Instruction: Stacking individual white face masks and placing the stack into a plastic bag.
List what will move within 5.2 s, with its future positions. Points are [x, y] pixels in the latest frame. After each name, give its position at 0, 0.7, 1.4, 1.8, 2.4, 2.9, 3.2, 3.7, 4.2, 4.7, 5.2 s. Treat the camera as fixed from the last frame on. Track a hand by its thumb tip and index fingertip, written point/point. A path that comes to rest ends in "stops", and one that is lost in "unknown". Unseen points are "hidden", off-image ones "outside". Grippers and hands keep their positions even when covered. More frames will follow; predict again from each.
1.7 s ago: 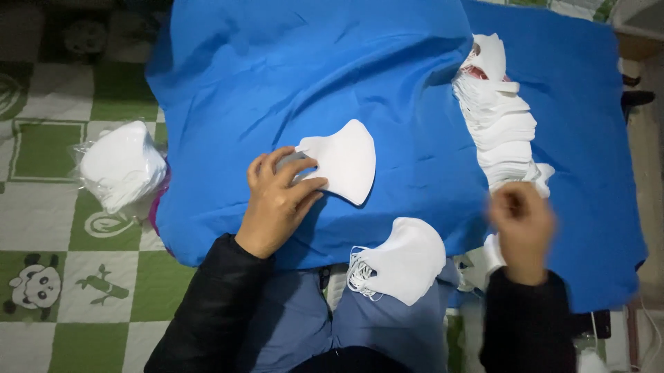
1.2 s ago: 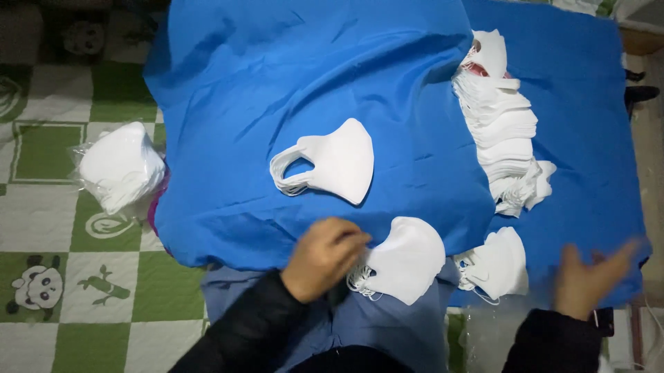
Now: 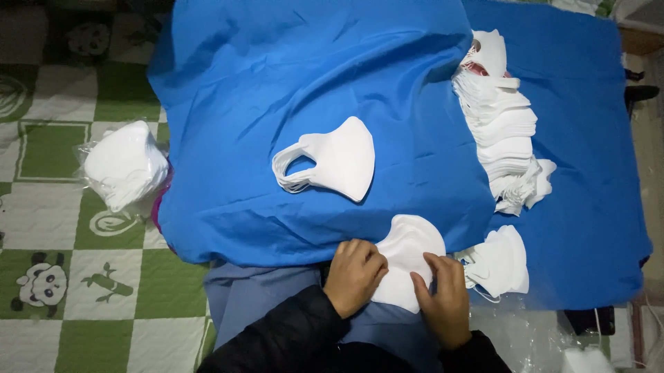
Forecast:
small pile of white face masks: [407, 261] [407, 261] [407, 261] [407, 261] [407, 261] [407, 261] [407, 261] [408, 253] [403, 249] [404, 245] [414, 253]
single white face mask: [408, 259] [412, 259] [359, 160] [337, 156] [337, 157] [339, 156] [339, 156] hidden hidden hidden hidden
left hand: [386, 266]/[383, 265] [401, 274]/[395, 270] [307, 161]/[311, 142] [288, 146]/[294, 132] [286, 149]/[292, 139] [355, 214]/[356, 206] [385, 275]/[387, 257] [384, 265]/[384, 251] [378, 258]/[375, 252] [376, 255]/[373, 253] [385, 264]/[380, 256]
right hand: [412, 279]/[427, 255] [415, 281]/[426, 261] [399, 167]/[405, 143] [367, 161]/[366, 142] [363, 163]/[364, 146] [449, 204]/[447, 187] [443, 259]/[442, 241] [428, 272]/[434, 247] [429, 270]/[435, 246] [439, 258]/[448, 239] [431, 273]/[440, 249]

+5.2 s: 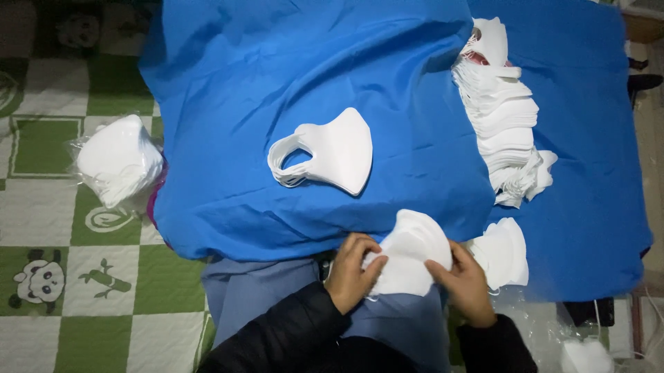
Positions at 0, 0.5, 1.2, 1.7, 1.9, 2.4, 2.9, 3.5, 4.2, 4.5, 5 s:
small pile of white face masks: [411, 254] [484, 264] [489, 257] stops
bunch of white face masks: [534, 175] [534, 175] [534, 175] [540, 163] [578, 156] [436, 224] [406, 256] [404, 259] [391, 255] stops
left hand: [383, 260]/[377, 251] [379, 263]/[382, 249] [372, 261]/[376, 248] [370, 260]/[376, 249] [372, 260]/[377, 249] [415, 248]/[405, 212] [391, 257]/[378, 241] [389, 262]/[389, 240] [379, 244]/[382, 236] [380, 244]/[383, 234] [388, 247]/[390, 237]
right hand: [429, 267]/[438, 242] [504, 267]/[517, 244] [517, 189]/[556, 185] [544, 179]/[546, 178] [588, 173]/[585, 160] [462, 235]/[457, 211] [431, 253]/[420, 231] [423, 276]/[425, 238] [413, 258]/[430, 231] [415, 258]/[428, 234] [413, 259]/[428, 237]

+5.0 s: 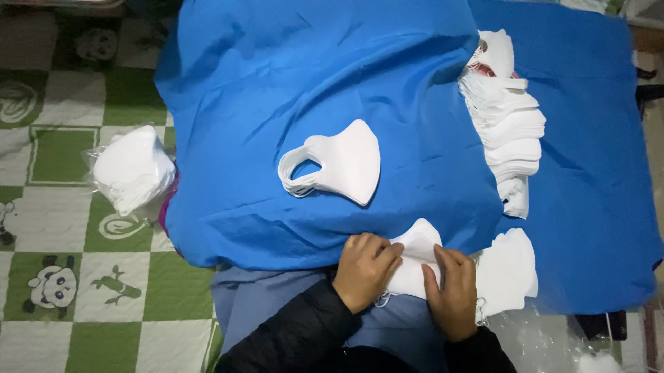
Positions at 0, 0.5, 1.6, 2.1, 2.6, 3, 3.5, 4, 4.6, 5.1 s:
single white face mask: [415, 257] [419, 256] [342, 157] [334, 161] [336, 161] [343, 165] [343, 165] [343, 165] [343, 165] hidden
single white face mask: hidden hidden hidden hidden hidden [406, 264] [406, 264] [409, 268] [411, 271] [381, 217]
left hand: [399, 257]/[400, 247] [408, 264]/[406, 261] [288, 150]/[292, 131] [286, 159]/[290, 136] [291, 159]/[294, 142] [307, 214]/[305, 200] [393, 266]/[400, 249] [394, 267]/[392, 266] [389, 261]/[390, 255] [336, 212]/[336, 190]
right hand: [424, 270]/[439, 248] [423, 274]/[443, 245] [380, 153]/[371, 134] [369, 161]/[356, 141] [373, 164]/[358, 143] [436, 237]/[447, 209] [418, 278]/[436, 246] [419, 281]/[441, 249] [435, 286]/[440, 263] [412, 231]/[417, 196]

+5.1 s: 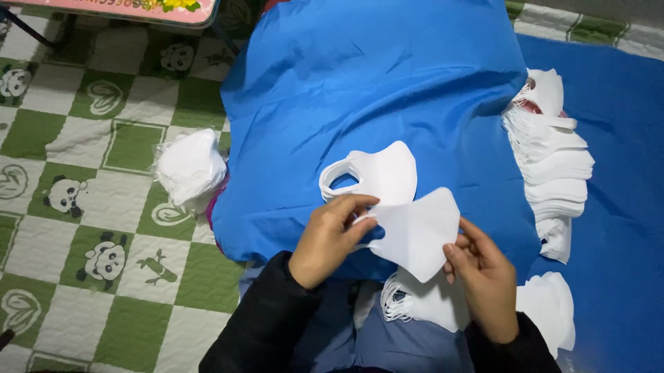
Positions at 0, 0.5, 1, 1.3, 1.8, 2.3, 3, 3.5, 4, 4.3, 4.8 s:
single white face mask: [417, 233] [386, 174] [380, 176] [378, 176] [383, 179] [383, 179] [383, 179] [383, 179] [383, 179] hidden hidden
single white face mask: hidden hidden hidden hidden [438, 286] [438, 286] [444, 288] [436, 290] [433, 262] [415, 230] [386, 172]
left hand: [373, 224]/[376, 203] [336, 163]/[341, 147] [331, 177]/[340, 153] [331, 178]/[341, 157] [332, 184]/[321, 158] [419, 301]/[424, 268] [430, 304]/[430, 298] [420, 281]/[416, 277] [386, 261]/[394, 231] [363, 219]/[367, 196] [337, 160]/[343, 146]
right hand: [447, 252]/[455, 219] [419, 183]/[421, 156] [411, 181]/[403, 161] [409, 186]/[396, 169] [463, 208]/[461, 183] [452, 304]/[473, 275] [455, 306]/[477, 278] [458, 311]/[462, 294] [467, 280]/[476, 253] [452, 247]/[466, 210] [424, 178]/[422, 156]

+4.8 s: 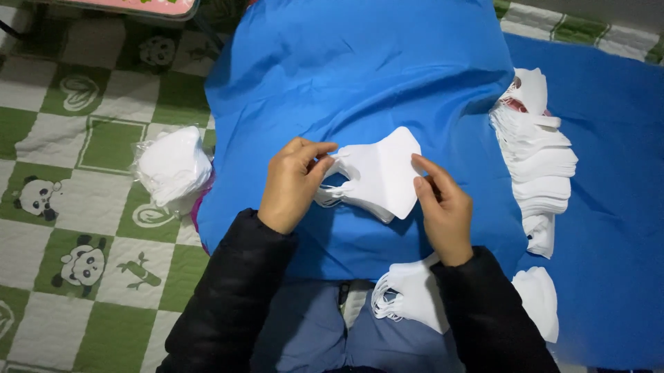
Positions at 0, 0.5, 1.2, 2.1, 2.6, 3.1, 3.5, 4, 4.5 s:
stack of white face masks: [368, 195] [368, 195] [370, 181] [362, 213] [361, 208] [359, 207] [360, 206] [362, 206] [378, 218]
left hand: [330, 160]/[335, 146] [326, 168]/[331, 149] [344, 170]/[329, 144] [374, 217]/[378, 180] [374, 209]/[384, 180] [378, 217]/[381, 180] [385, 222]/[380, 179] [380, 197]/[393, 178] [364, 213]/[358, 199]
right hand: [416, 179]/[415, 156] [405, 185]/[391, 166] [385, 184]/[422, 150] [374, 241]/[419, 184] [383, 232]/[415, 180] [410, 227]/[445, 182] [411, 233]/[442, 182] [391, 228]/[423, 176] [403, 214]/[410, 192]

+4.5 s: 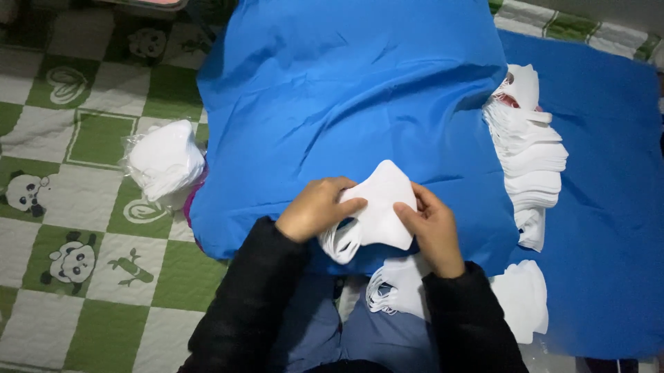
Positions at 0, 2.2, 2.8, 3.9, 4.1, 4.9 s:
stack of white face masks: [376, 209] [382, 213] [382, 213] [382, 213] [385, 211] [365, 255]
clear plastic bag: hidden [538, 307] [452, 256] [326, 121] [332, 128] [351, 138]
left hand: [361, 205]/[354, 191] [406, 248]/[405, 186] [418, 242]/[397, 172] [351, 167]/[356, 163] [349, 175]/[356, 168] [336, 157]/[343, 145]
right hand: [398, 206]/[405, 184] [623, 293]/[614, 274] [524, 217]/[512, 183] [409, 204]/[425, 186] [396, 210]/[420, 186] [377, 253]/[371, 219]

